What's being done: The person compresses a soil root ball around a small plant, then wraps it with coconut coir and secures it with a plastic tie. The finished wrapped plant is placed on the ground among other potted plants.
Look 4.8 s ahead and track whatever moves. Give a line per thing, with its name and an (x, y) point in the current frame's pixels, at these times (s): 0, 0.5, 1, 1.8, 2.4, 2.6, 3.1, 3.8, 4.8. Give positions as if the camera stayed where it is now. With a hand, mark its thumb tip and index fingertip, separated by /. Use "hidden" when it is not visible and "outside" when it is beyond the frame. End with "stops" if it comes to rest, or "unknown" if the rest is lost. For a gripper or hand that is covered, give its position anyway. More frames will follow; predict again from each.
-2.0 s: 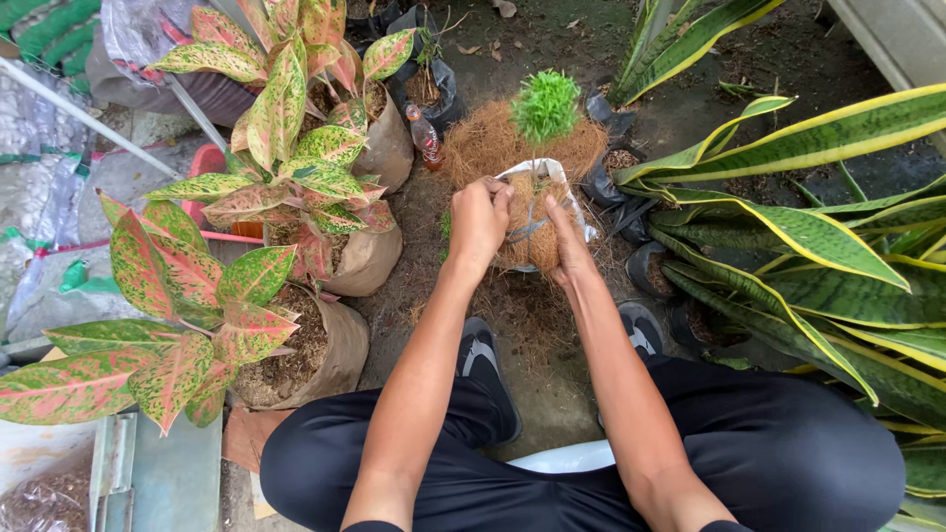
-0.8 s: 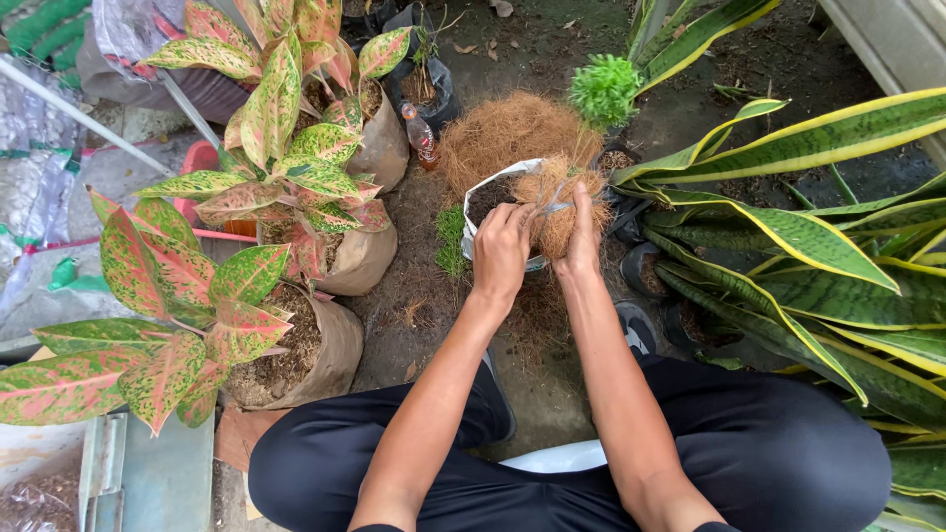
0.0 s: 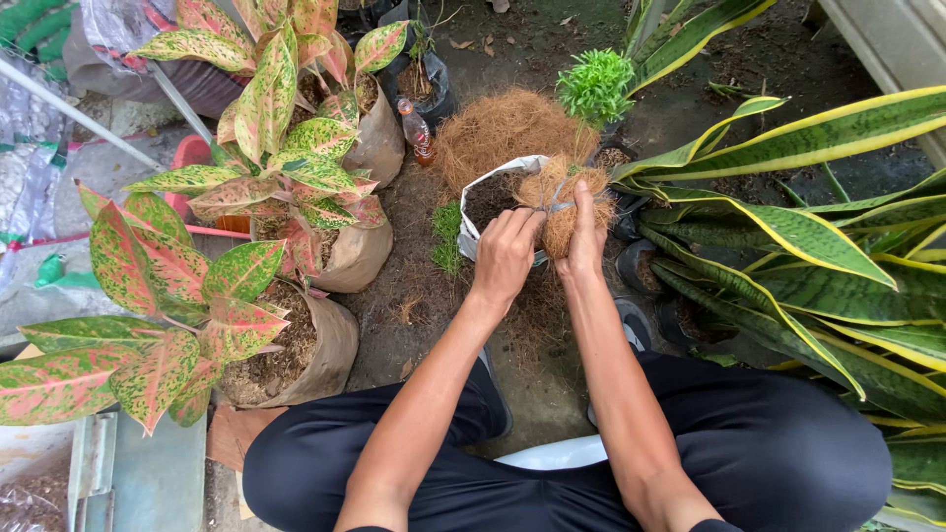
right hand: (584, 187)/(574, 186) (580, 183)/(573, 178) (577, 183)/(586, 182) (570, 189)/(591, 184) (571, 188)/(601, 186) (575, 188)/(591, 180) stops

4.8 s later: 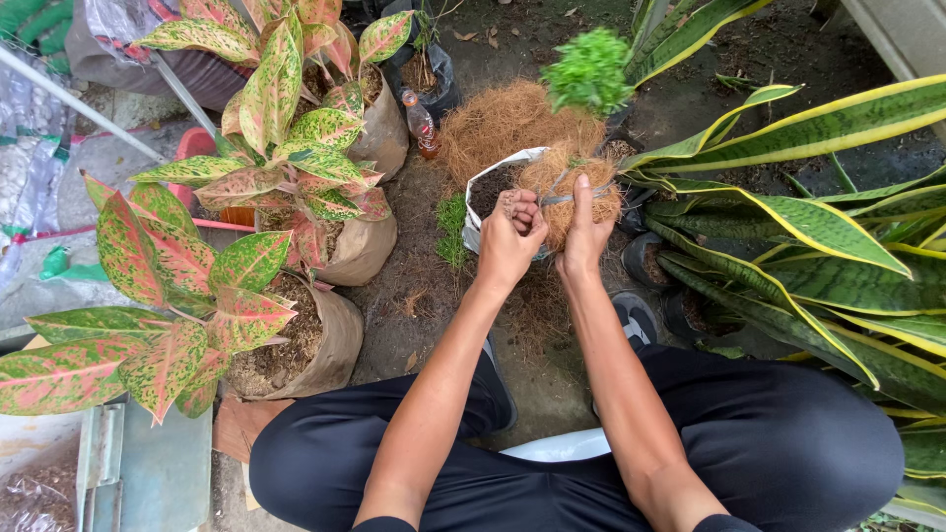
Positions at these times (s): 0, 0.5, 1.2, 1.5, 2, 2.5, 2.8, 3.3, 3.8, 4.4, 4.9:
small plant with coir-wrapped root ball: (566, 188) (573, 188) (569, 189) (566, 190) (550, 199) (528, 199) (474, 161) (398, 139) (383, 135) (385, 160) (386, 164)
left hand: (543, 222)/(530, 199) (538, 214)/(535, 197) (541, 215)/(537, 205) (542, 215)/(527, 204) (512, 205)/(479, 166) (490, 160)/(486, 142) (443, 173)/(418, 140) (435, 169)/(407, 153) (413, 161)/(396, 152) (419, 180)/(373, 177) (420, 184)/(370, 179)
right hand: (584, 181)/(597, 174) (591, 178)/(591, 171) (588, 182)/(592, 178) (589, 181)/(574, 177) (615, 190)/(571, 170) (597, 172)/(540, 168) (526, 129)/(508, 140) (436, 112)/(424, 130) (425, 110)/(418, 131) (411, 154)/(416, 152) (408, 153)/(415, 151)

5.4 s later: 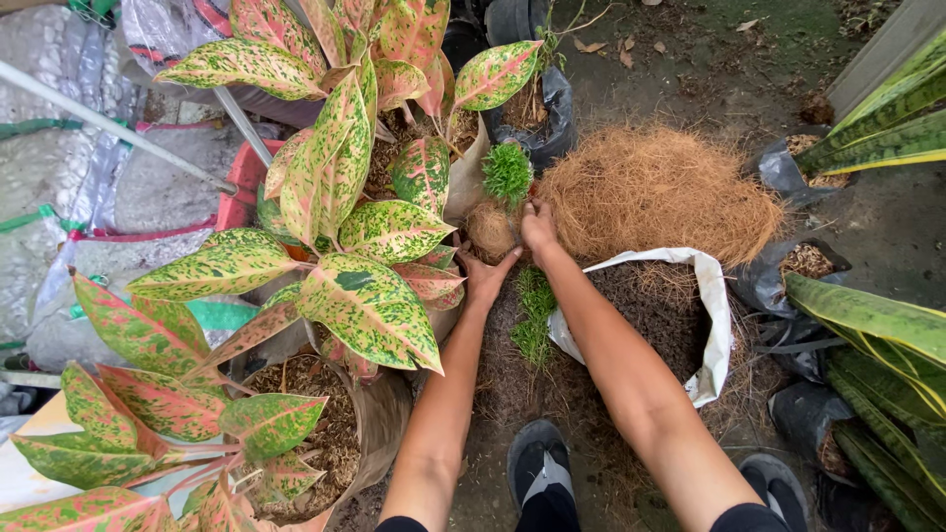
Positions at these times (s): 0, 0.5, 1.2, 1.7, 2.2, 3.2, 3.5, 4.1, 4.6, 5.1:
small loose green seedling: (535, 296) (535, 296) (535, 296) (535, 296) (535, 296) (535, 296) (535, 296) (535, 296) (539, 278) (558, 243)
left hand: (520, 252)/(454, 236) (519, 243)/(464, 228) (514, 245)/(453, 246) (520, 245)/(463, 236) (519, 235)/(484, 222) (528, 303)/(515, 285) (531, 335)/(522, 324) (536, 331)/(520, 317) (540, 300)/(544, 313) (554, 268)/(553, 273)
right hand: (526, 200)/(531, 196) (517, 219)/(517, 209) (512, 210)/(513, 200) (517, 213)/(520, 202) (515, 209)/(525, 194) (541, 244)/(545, 225) (588, 283)/(585, 261) (635, 304)/(636, 288) (644, 308)/(643, 292) (627, 308)/(631, 295)

